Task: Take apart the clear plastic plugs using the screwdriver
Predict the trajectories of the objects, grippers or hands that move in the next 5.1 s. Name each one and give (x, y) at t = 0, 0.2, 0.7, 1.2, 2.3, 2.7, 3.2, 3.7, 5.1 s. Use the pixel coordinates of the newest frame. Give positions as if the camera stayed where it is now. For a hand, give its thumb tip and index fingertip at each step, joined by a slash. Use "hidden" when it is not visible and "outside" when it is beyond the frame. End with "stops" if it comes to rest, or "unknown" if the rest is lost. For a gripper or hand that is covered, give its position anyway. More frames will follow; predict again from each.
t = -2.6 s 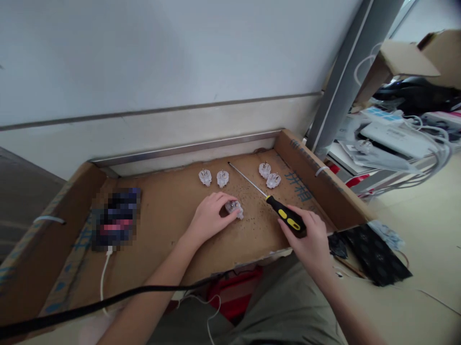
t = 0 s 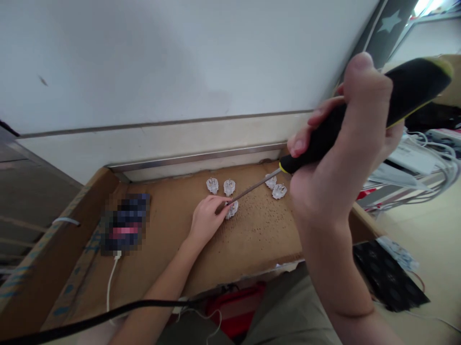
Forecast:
black and yellow screwdriver: (321, 142) (323, 138) (320, 140) (298, 142) (319, 153) (317, 156) (310, 156) (312, 157) (286, 141)
left hand: (231, 205)/(232, 201) (231, 204)/(230, 202) (233, 206)/(229, 206) (235, 208)/(230, 206) (236, 212)/(235, 209) stops
right hand: (367, 53)/(344, 98) (371, 51)/(353, 91) (372, 43)/(342, 97) (321, 57)/(308, 100) (345, 75)/(341, 105) (340, 84)/(337, 111) (328, 89)/(323, 115) (333, 93)/(324, 116) (304, 69)/(293, 105)

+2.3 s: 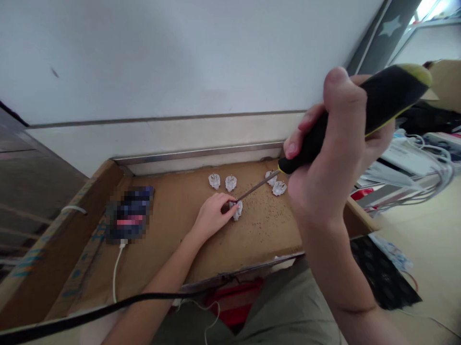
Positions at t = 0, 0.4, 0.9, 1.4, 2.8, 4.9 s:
black and yellow screwdriver: (317, 142) (315, 146) (309, 145) (311, 146) (288, 132) (267, 125)
right hand: (340, 73)/(337, 100) (336, 81)/(334, 106) (326, 85)/(322, 109) (330, 89)/(322, 111) (305, 68)/(295, 100) (273, 77)/(281, 100)

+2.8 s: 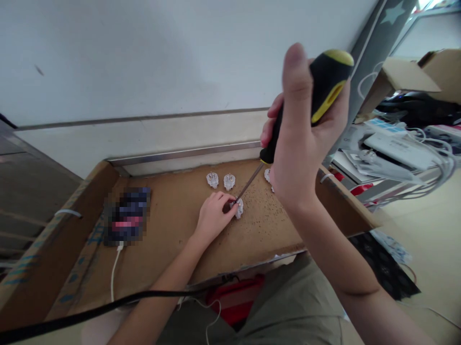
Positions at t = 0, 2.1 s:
black and yellow screwdriver: (287, 127) (265, 120)
right hand: (305, 53)/(294, 91) (270, 68)/(279, 93)

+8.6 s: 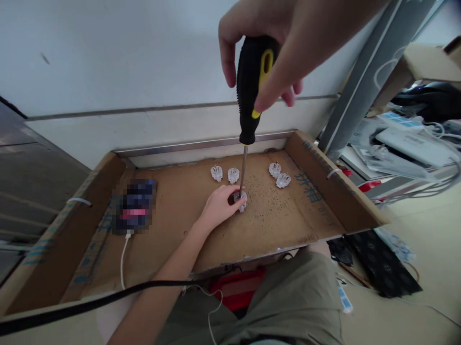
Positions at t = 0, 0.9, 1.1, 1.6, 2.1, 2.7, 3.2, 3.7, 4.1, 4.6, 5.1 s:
black and yellow screwdriver: hidden hidden (242, 136) (241, 127) (247, 134) (253, 134) (248, 138) (251, 135) (252, 130) (249, 136) (264, 138)

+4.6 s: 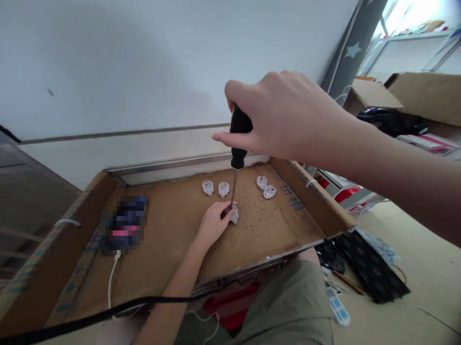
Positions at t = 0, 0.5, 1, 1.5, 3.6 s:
black and yellow screwdriver: (238, 153) (251, 154) (235, 152) (316, 200) (266, 215)
clear plastic plug: (233, 214) (233, 213) (232, 210) (232, 218) (216, 190)
right hand: (222, 138)/(235, 118) (239, 140)/(247, 120) (220, 153)/(227, 120) (311, 218)/(333, 211) unknown

